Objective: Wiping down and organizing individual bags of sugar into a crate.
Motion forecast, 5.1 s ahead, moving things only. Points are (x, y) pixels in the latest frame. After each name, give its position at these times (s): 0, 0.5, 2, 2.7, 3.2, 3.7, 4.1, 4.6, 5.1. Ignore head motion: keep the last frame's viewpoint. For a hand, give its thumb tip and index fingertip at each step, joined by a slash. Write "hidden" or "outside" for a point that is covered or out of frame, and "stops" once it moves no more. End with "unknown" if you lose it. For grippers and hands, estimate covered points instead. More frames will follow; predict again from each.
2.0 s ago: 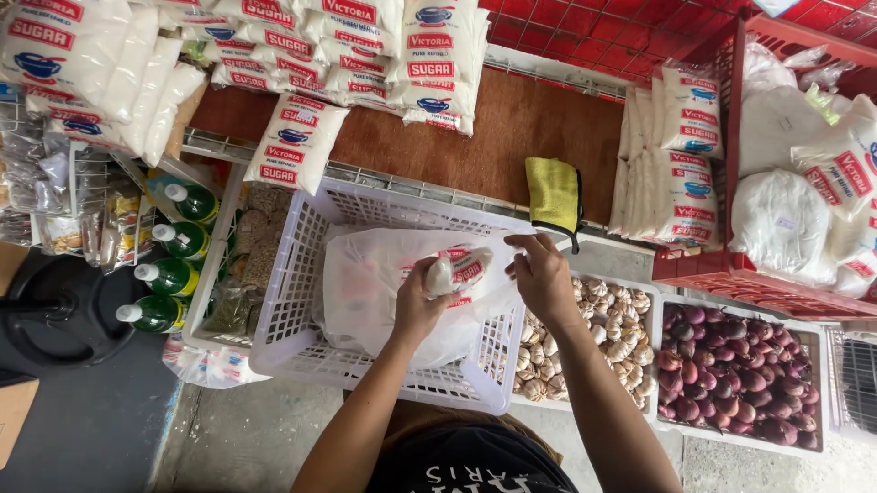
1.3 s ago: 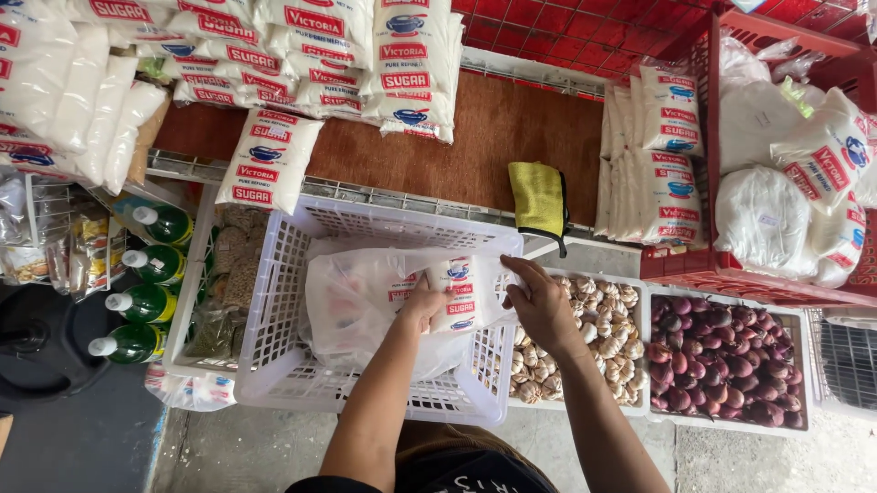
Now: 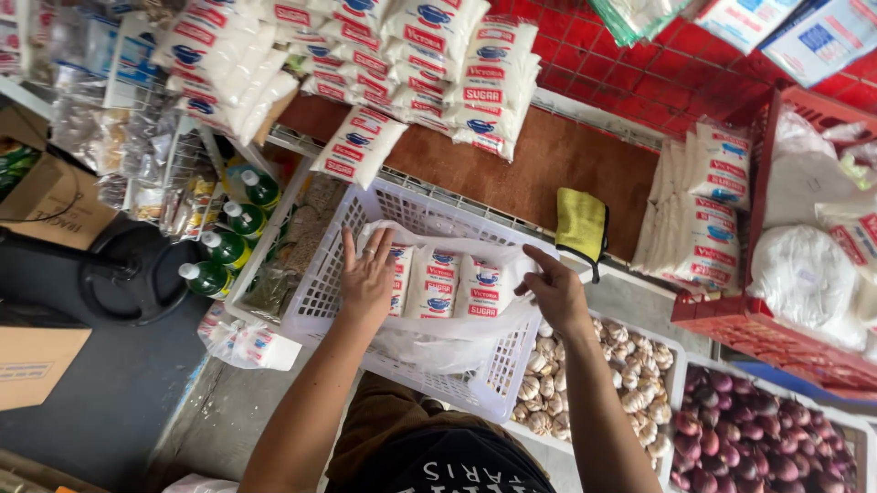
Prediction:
white Victoria sugar bag: (358, 145) (358, 145) (398, 167) (425, 196) (426, 156) (394, 210) (333, 99) (342, 157) (357, 145)
yellow cloth with black trim: (581, 226) (581, 226) (581, 226) (582, 208) (513, 166) (309, 96) (300, 147) (410, 211) (371, 235)
left hand: (392, 273)/(392, 259) (402, 239)/(403, 204) (388, 172)/(382, 171) (396, 199)/(420, 184) (412, 167)/(421, 144) (339, 172)/(391, 147) (292, 150)/(324, 116) (271, 142)/(311, 100) (285, 179)/(264, 94)
right hand: (528, 278)/(526, 249) (522, 276)/(527, 243) (409, 271)/(416, 246) (554, 227)/(586, 200) (507, 201)/(532, 161) (315, 139)/(307, 59) (309, 182)/(321, 124) (418, 163)/(408, 142) (375, 219)/(381, 178)

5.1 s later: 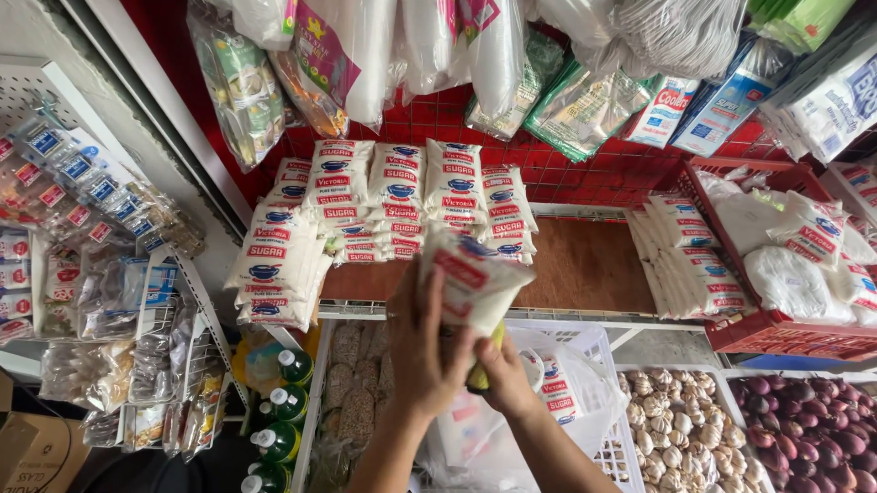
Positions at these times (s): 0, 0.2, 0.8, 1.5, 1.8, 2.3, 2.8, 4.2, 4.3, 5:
white Victoria sugar bag: (469, 285) (385, 299) (420, 361) (417, 355) (508, 348) (646, 398) (556, 368) (462, 431) stops
yellow cloth with black trim: (486, 356) (414, 364) (428, 281) (437, 288) stops
translucent white plastic bag: (514, 418) (514, 418) (514, 418) (514, 418) (514, 418) (500, 406) (507, 407) (501, 402) stops
left hand: (469, 326)/(435, 268) (375, 332)/(397, 269) (382, 335)/(406, 304) (405, 321)/(423, 299) (473, 331)/(481, 305) (532, 398)/(523, 369) (471, 426)/(480, 432) (462, 419)/(455, 378) (458, 418)/(450, 379) (461, 410)/(453, 373)
right hand: (497, 339)/(467, 307) (419, 408)/(417, 339) (425, 291)/(418, 271) (462, 294)/(455, 290) (511, 344)/(513, 323) (627, 409)/(668, 391) (552, 383)/(573, 358) (453, 396)/(454, 394) (446, 400)/(451, 393) (456, 420)/(460, 379)

